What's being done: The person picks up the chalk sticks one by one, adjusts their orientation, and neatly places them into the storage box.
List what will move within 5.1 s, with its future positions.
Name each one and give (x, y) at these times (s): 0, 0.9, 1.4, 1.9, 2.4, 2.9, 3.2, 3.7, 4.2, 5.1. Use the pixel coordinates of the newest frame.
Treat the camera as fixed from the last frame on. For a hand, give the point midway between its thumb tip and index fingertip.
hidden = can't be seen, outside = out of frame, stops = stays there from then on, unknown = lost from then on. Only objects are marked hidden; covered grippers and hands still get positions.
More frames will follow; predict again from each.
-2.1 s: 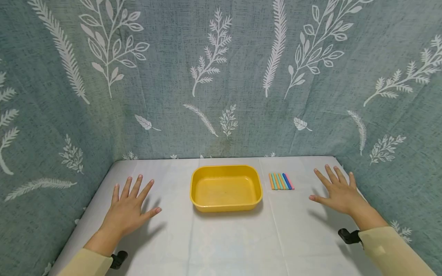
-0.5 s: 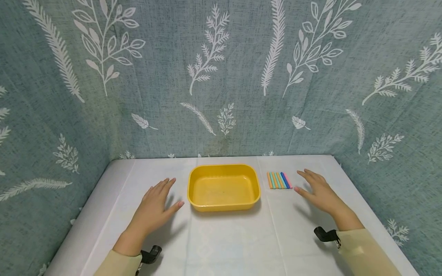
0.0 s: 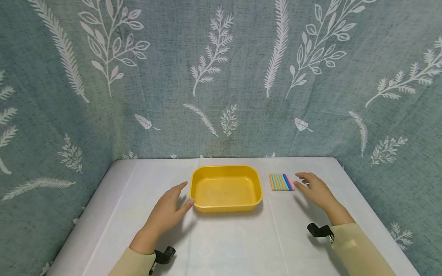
right hand: (288, 177) (282, 175) (281, 174) (281, 176) (282, 178) (284, 179) (286, 179) (289, 179) (289, 175) (280, 168)

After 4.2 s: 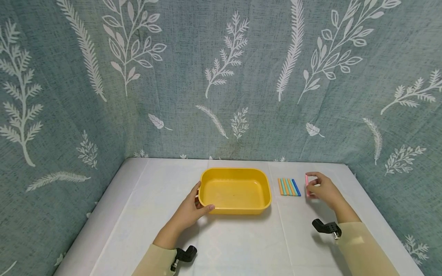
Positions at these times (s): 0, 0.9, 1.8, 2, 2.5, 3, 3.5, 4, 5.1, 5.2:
pink chalk stick: (307, 185) (298, 179) (270, 176) (266, 176) (251, 178) (239, 178) (228, 183) (222, 188) (218, 192) (218, 192)
right hand: (299, 179) (290, 172) (263, 170) (258, 170) (244, 172) (231, 172) (221, 178) (215, 184) (211, 187) (211, 187)

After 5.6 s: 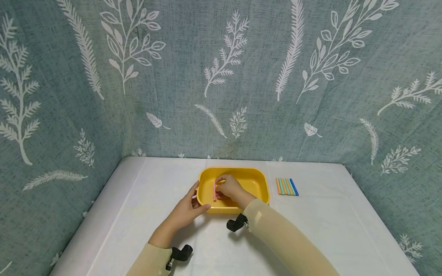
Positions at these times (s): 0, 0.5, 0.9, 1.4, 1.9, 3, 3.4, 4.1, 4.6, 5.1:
right hand: (209, 186) (211, 185) (217, 184) (228, 180) (242, 178) (282, 178) (292, 177) (292, 176) (289, 180) (287, 180)

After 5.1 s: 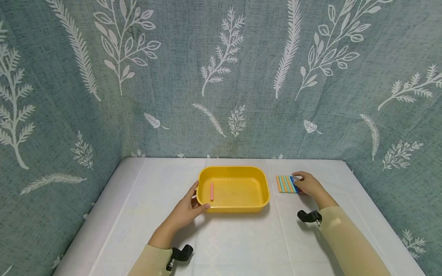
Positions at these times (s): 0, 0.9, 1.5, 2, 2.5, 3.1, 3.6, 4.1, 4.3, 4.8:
blue chalk stick: (294, 184) (296, 184) (299, 184) (299, 184) (298, 181) (291, 178) (275, 176) (260, 175) (255, 176) (244, 177)
right hand: (287, 178) (288, 180) (291, 178) (292, 177) (291, 174) (284, 170) (268, 169) (253, 170) (248, 170) (237, 171)

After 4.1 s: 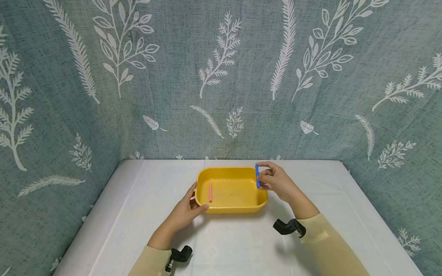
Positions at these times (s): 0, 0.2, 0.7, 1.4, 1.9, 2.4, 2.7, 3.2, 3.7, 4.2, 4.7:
blue chalk stick: (258, 176) (253, 177) (242, 178) (223, 182) (218, 187) (217, 190) (216, 191) (213, 193) (208, 193) stops
right hand: (251, 170) (245, 171) (235, 172) (217, 177) (211, 182) (210, 186) (209, 187) (209, 187) (209, 188) (208, 186) (213, 183)

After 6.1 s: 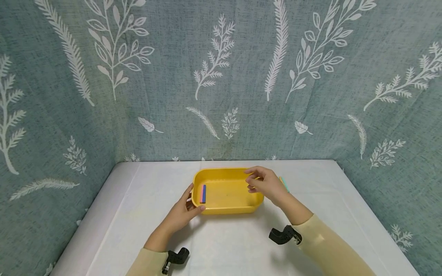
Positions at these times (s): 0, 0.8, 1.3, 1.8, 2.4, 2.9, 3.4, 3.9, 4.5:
right hand: (239, 177) (271, 175) (279, 176) (279, 177) (277, 179) (278, 181) (279, 181) (282, 179) (278, 174)

